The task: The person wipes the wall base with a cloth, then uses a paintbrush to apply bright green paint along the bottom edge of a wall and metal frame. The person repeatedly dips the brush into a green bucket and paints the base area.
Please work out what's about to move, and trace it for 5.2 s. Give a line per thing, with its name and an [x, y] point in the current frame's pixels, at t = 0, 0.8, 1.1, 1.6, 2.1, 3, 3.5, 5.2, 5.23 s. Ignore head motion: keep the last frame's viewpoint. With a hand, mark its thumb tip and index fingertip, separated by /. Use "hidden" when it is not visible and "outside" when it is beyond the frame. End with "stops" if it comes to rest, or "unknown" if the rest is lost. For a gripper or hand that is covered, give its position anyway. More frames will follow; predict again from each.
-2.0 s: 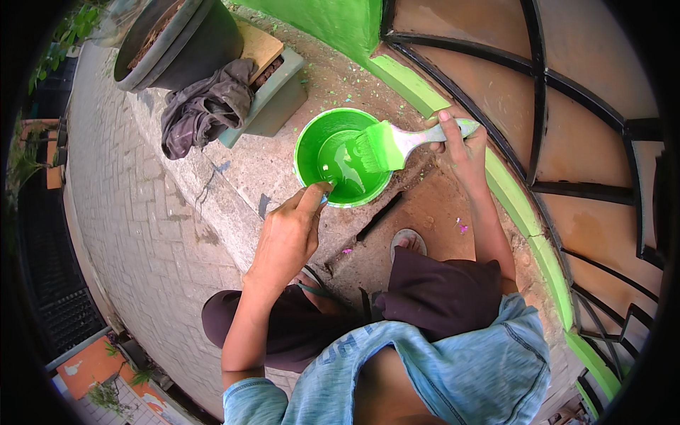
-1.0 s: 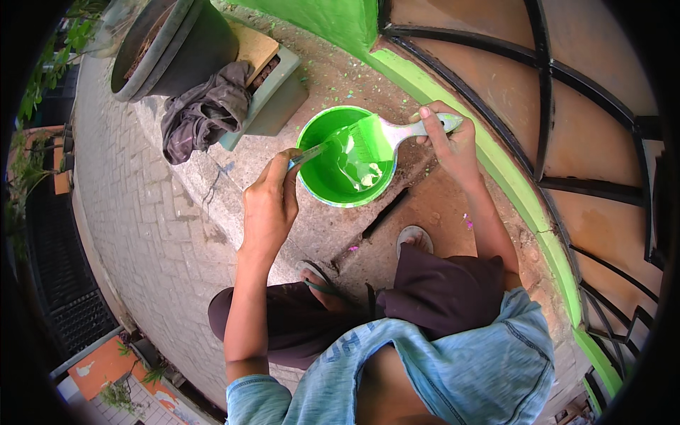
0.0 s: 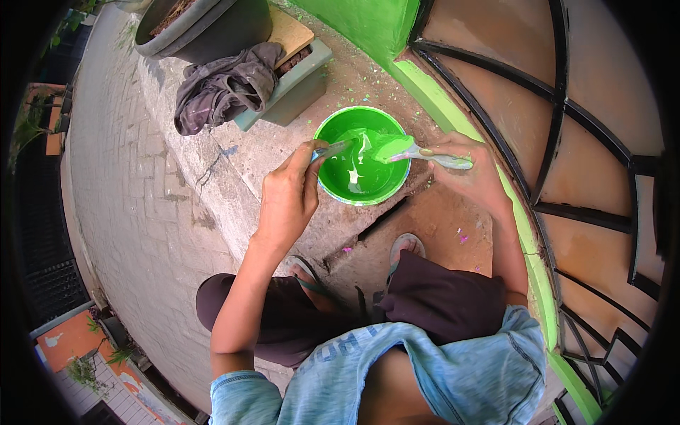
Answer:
white-handled paintbrush: [418, 153] [392, 140] [420, 137] [463, 111] [422, 87] [420, 77] [413, 69] [405, 84] [403, 82]
flat paint stirring stick: [333, 150] [324, 146] [329, 137] [333, 176] [336, 176] [334, 173] [333, 174] [328, 180] [327, 180]
left hand: [317, 165]/[323, 146] [313, 158]/[314, 141] [326, 142]/[324, 131] [322, 176]/[324, 161] [308, 175]/[310, 160] [303, 170]/[302, 157] [301, 175]/[301, 158] [303, 188]/[304, 167] [302, 188]/[304, 167]
right hand: [433, 166]/[428, 152] [403, 128]/[403, 120] [427, 123]/[431, 121] [489, 116]/[479, 115] [439, 95]/[429, 90] [423, 81]/[423, 78] [414, 72]/[418, 68] [407, 100]/[397, 86] [406, 97]/[396, 83]

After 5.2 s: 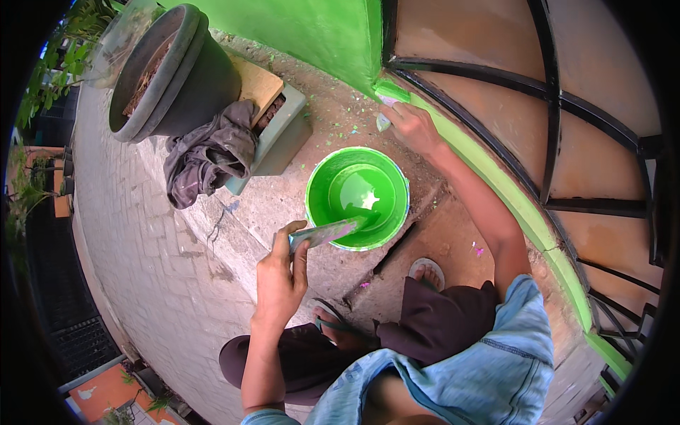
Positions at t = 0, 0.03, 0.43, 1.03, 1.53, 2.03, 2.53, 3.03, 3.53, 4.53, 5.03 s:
white-handled paintbrush: [389, 105] [387, 104] [380, 90] [388, 88] [386, 94] [395, 102] [422, 116] [448, 134] [472, 155] [469, 146] [451, 134]
right hand: [395, 122]/[381, 110] [393, 119]/[379, 107] [384, 101]/[373, 89] [389, 103]/[380, 91] [391, 111]/[383, 96] [396, 117]/[390, 101] [418, 132]/[418, 116] [443, 148]/[442, 131] [468, 163]/[469, 150] [463, 154]/[466, 141] [449, 149]/[450, 133]

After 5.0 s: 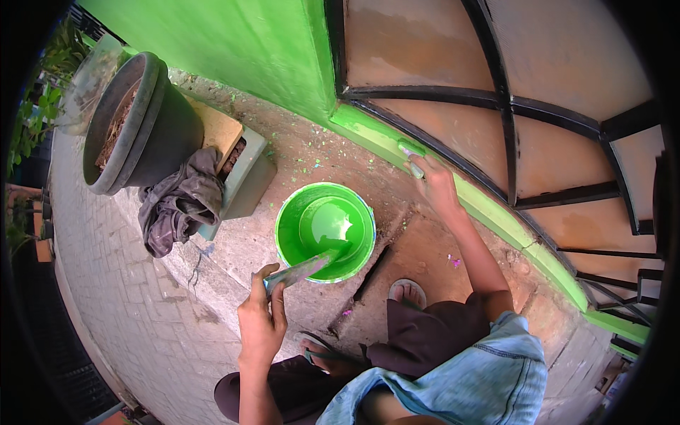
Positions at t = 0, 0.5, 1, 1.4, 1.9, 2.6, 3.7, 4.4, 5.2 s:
white-handled paintbrush: [411, 158] [404, 155] [388, 148] [375, 140] [356, 129] [348, 128] [358, 139] [356, 138] [344, 122]
right hand: [411, 173]/[410, 158] [406, 169]/[403, 154] [392, 162]/[388, 144] [380, 156]/[373, 142] [361, 143]/[354, 128] [354, 147]/[349, 127] [371, 140]/[365, 139] [361, 141]/[358, 137] [336, 132]/[343, 127]

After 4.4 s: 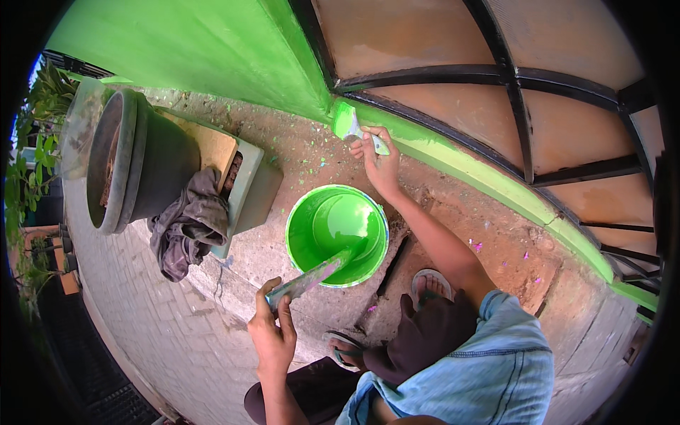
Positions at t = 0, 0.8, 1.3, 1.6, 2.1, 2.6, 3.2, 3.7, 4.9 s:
white-handled paintbrush: [358, 131] [343, 116] [342, 114] [348, 128] [351, 126] [366, 141] [360, 116] [358, 113] [368, 108]
right hand: [364, 134]/[360, 129] [336, 128]/[343, 121] [339, 126]/[345, 120] [345, 137]/[349, 131] [347, 136]/[351, 131] [375, 158]/[368, 149] [365, 124]/[365, 114] [362, 118]/[362, 112] [387, 115]/[379, 108]

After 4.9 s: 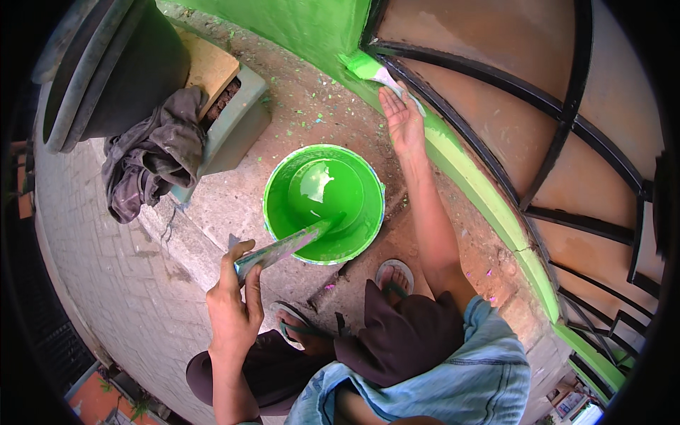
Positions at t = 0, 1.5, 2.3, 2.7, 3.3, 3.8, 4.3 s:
white-handled paintbrush: [386, 79] [388, 77] [395, 97] [382, 73] [405, 103] [401, 93] [440, 124]
flat paint stirring stick: [285, 246] [287, 250] [290, 248] [292, 244] [297, 248] [303, 244] [306, 244]
left hand: [252, 269]/[247, 243] [268, 276]/[253, 247] [266, 274]/[255, 246] [270, 268]/[256, 242] [276, 276]/[262, 251] [280, 274]/[268, 250] [285, 273]/[276, 250]
right hand: [403, 93]/[395, 83] [402, 88]/[398, 79] [406, 101]/[406, 96] [388, 81]/[394, 75] [410, 105]/[417, 102] [395, 79]/[407, 81] [429, 107]/[443, 111]

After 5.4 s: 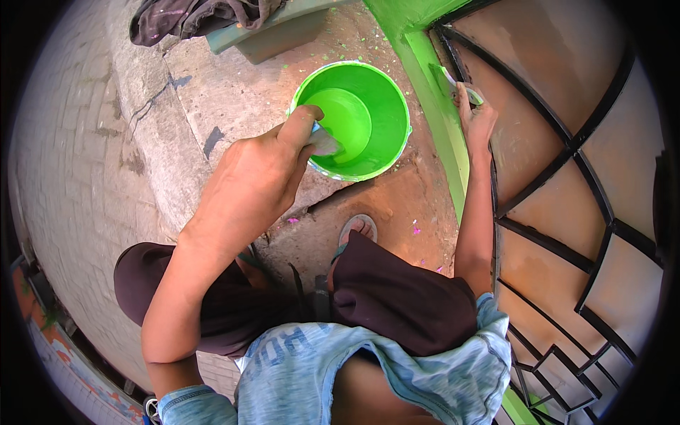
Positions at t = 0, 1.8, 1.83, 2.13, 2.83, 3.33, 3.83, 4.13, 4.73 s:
white-handled paintbrush: [456, 88] [338, 126] [337, 127] [337, 125] [337, 133] [329, 144] [357, 140] [408, 132] [418, 141]
flat paint stirring stick: [323, 141] [302, 85] [302, 86] [303, 78] stops
left hand: [302, 153]/[315, 117] [283, 70]/[282, 25] [285, 69]/[286, 23] [283, 79]/[280, 12] [293, 247]/[307, 213] [292, 258]/[309, 227] [291, 263]/[309, 231] [303, 269]/[322, 242] [309, 269]/[321, 256]
right hand: [461, 87]/[463, 87] [344, 130]/[349, 135] [344, 133]/[349, 137] [341, 129]/[347, 134] [343, 144]/[349, 147] [334, 155]/[338, 149] [369, 149]/[369, 136] [429, 124]/[425, 124] [421, 132]/[434, 135]

